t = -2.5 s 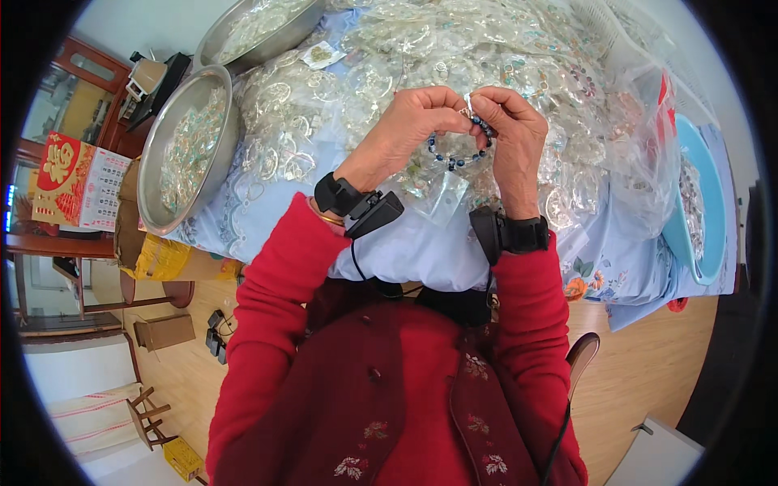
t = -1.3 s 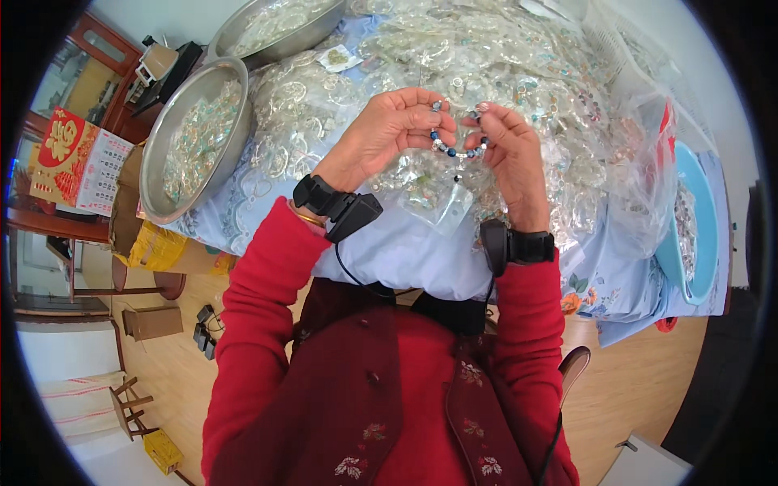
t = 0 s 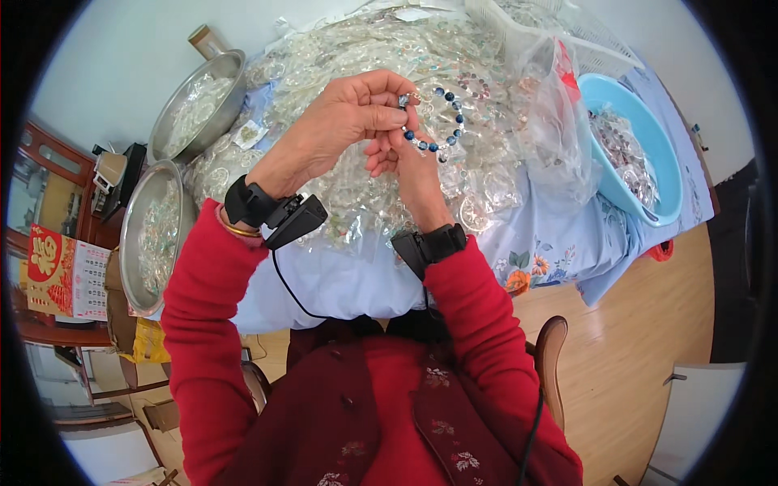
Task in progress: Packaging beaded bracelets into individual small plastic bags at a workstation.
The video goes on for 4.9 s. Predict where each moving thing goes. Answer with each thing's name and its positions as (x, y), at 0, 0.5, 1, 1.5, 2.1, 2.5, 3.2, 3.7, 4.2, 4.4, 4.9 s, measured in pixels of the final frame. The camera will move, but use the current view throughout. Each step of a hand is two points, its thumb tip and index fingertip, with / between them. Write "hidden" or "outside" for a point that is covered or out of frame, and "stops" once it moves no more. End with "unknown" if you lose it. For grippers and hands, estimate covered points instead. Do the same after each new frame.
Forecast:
blue beaded bracelet: (433, 120) (438, 143) (614, 132) stops
heap of bagged silver bangles: (221, 168) (221, 168) (221, 168) (221, 168) (221, 168) (221, 168) (224, 191) (232, 177) (239, 176) (246, 168) (244, 189)
left hand: (404, 115)/(416, 98) (438, 131)/(451, 119) (544, 59)/(546, 49) (272, 158)/(277, 151) (211, 257)/(216, 253) (185, 289)/(194, 287) (231, 159)/(203, 155) (281, 145)/(256, 124) (264, 134)/(259, 128) (229, 146)/(212, 148) (236, 151)/(231, 142)
right hand: (397, 121)/(384, 118) (393, 131)/(376, 133) (384, 148)/(381, 131) (392, 124)/(382, 129) (410, 121)/(399, 122) (413, 118)/(403, 121) (402, 123)/(392, 127) (402, 122)/(392, 127) (412, 121)/(403, 125) (405, 124)/(395, 130) (401, 124)/(390, 129)

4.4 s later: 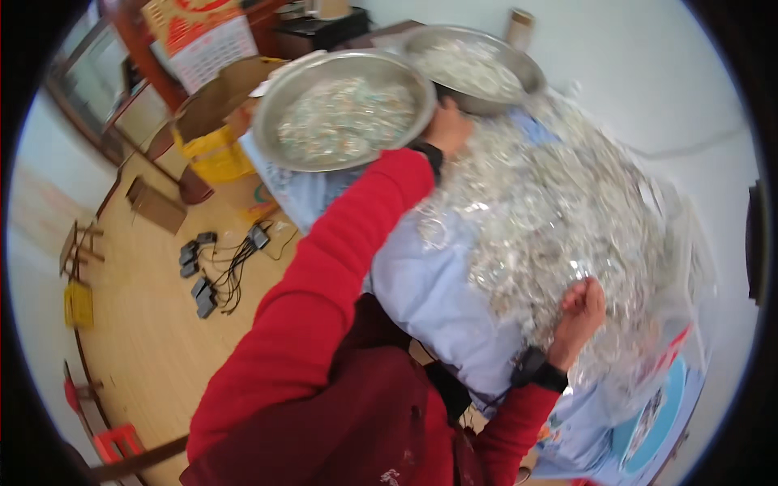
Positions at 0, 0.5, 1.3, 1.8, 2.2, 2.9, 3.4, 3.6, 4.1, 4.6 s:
blue beaded bracelet: (658, 396) (658, 396) (658, 396) (658, 396) (658, 396) (680, 371) (577, 291) (575, 294) (583, 295) (581, 293)
heap of bagged silver bangles: (474, 164) (449, 173) stops
left hand: (462, 121)/(446, 104) (467, 134)/(466, 120) (482, 243)/(482, 238) (646, 340)/(645, 333) (654, 396)/(654, 388) (686, 368)/(678, 371) (581, 253)/(577, 254) (487, 158)/(491, 159) (267, 131)/(274, 131) (272, 138)/(282, 135)
right hand: (596, 280)/(586, 274) (596, 279)/(586, 271) (613, 296)/(605, 288) (596, 292)/(589, 289) (578, 302)/(572, 293) (591, 291)/(580, 285) (585, 295)/(573, 289) (587, 298)/(578, 293) (591, 297)/(584, 287) (592, 295)/(583, 287)

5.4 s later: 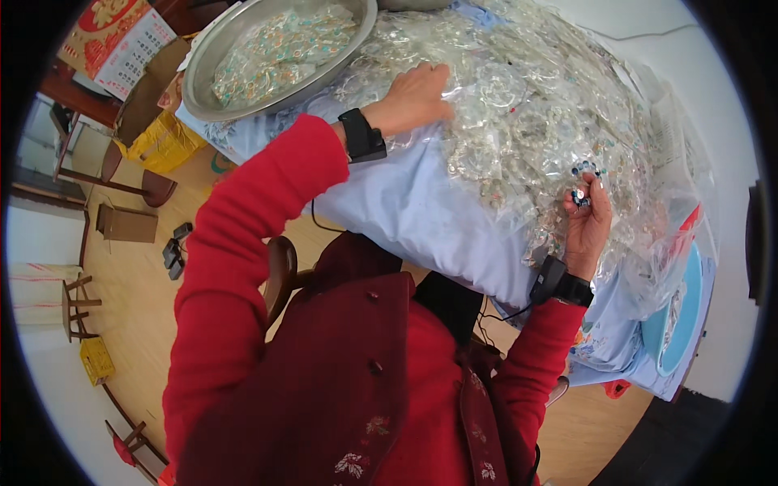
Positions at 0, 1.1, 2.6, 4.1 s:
blue beaded bracelet: (585, 183) (586, 187) (561, 176) (577, 179)
small clear plastic bag: (452, 92) (495, 80) (540, 130) (547, 133)
left hand: (445, 97)/(441, 85) (473, 44)/(474, 45) (533, 94)/(531, 86) (536, 93)/(543, 90)
right hand: (600, 182)/(586, 174) (598, 184)/(585, 175) (570, 144)/(561, 158) (580, 153)/(574, 149)

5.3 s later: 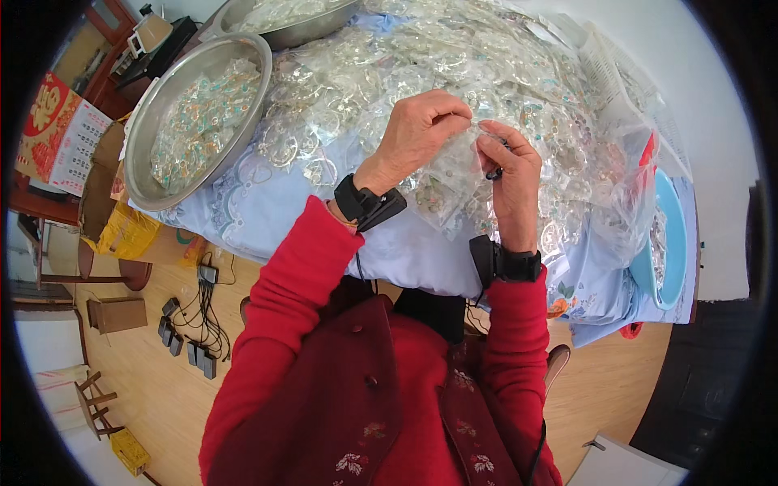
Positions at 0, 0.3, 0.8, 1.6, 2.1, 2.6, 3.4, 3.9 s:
blue beaded bracelet: (496, 163) (494, 164) (498, 172) (503, 178) (501, 177) (498, 179) (496, 179) (505, 170)
small clear plastic bag: (459, 156) (454, 158) (460, 173) (468, 179) (464, 181) (462, 189) (461, 192) (466, 175)
left hand: (465, 124)/(465, 114) (452, 113)/(455, 112) (455, 111)/(458, 111) (472, 153)/(486, 137) (466, 155)/(488, 141) (462, 162)/(476, 159) (472, 163)/(479, 158) (473, 155)/(477, 145)
right hand: (485, 139)/(483, 124) (477, 143)/(477, 126) (493, 136)/(485, 131) (498, 135)/(491, 143) (496, 135)/(490, 143) (491, 144)/(484, 145) (494, 137)/(485, 145) (506, 128)/(498, 136)

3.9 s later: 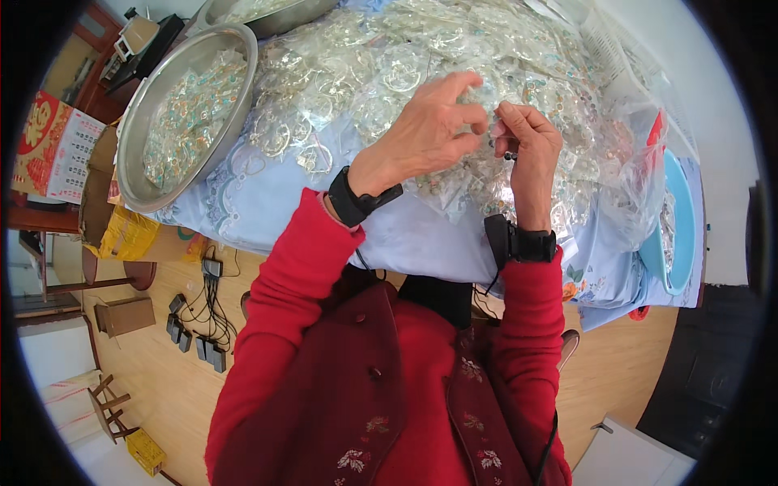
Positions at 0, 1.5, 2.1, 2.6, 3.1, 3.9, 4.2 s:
blue beaded bracelet: (509, 149) hidden (525, 119) (511, 125) (508, 129) (505, 127) (500, 133)
small clear plastic bag: (468, 156) (450, 166) (448, 171) (448, 172) (448, 168) (445, 168) (451, 167)
left hand: (474, 134)/(479, 123) (464, 147)/(467, 138) (472, 157)/(476, 146) (473, 159)/(479, 148) (477, 153)/(488, 139) (474, 151)/(491, 83) (477, 151)/(491, 84)
right hand: (508, 105)/(501, 113) (528, 104)/(525, 92) (555, 87)/(531, 83) (533, 93)/(517, 93) (515, 99)/(504, 96) (520, 97)/(506, 95) (517, 99)/(500, 98)

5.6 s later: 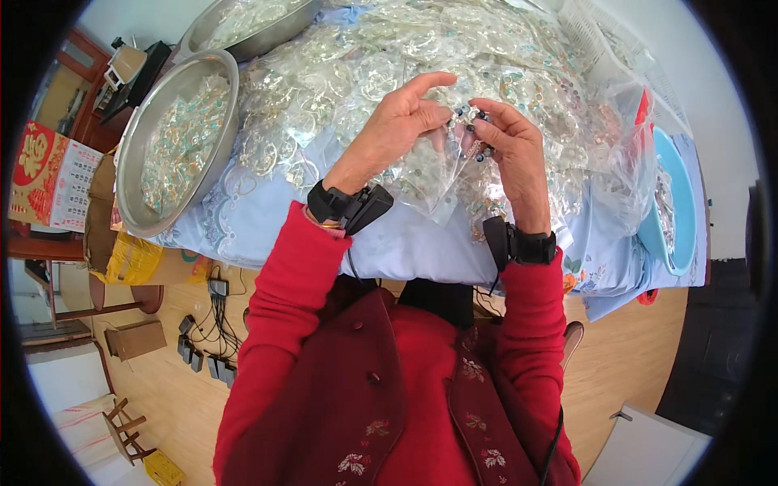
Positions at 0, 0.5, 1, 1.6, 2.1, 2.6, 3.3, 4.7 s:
blue beaded bracelet: (470, 134) (467, 146) (462, 147) (453, 151) (444, 127) (448, 136) (444, 118) (438, 127)
small clear plastic bag: (438, 163) (442, 164) (448, 157) (447, 155) (442, 133) (446, 140) (439, 126) (441, 137)
left hand: (450, 116)/(455, 84) (450, 116)/(459, 91) (450, 119)/(461, 97) (447, 117)/(450, 114) (434, 96)/(437, 97) (448, 110)/(452, 110) (420, 86)/(421, 78) (430, 90)/(438, 97)
right hand: (479, 119)/(473, 105) (475, 127)/(472, 119) (470, 125)/(465, 118) (470, 129)/(469, 128) (461, 115)/(458, 111) (459, 124)/(459, 117) (458, 118)/(448, 119) (459, 135)/(449, 118)

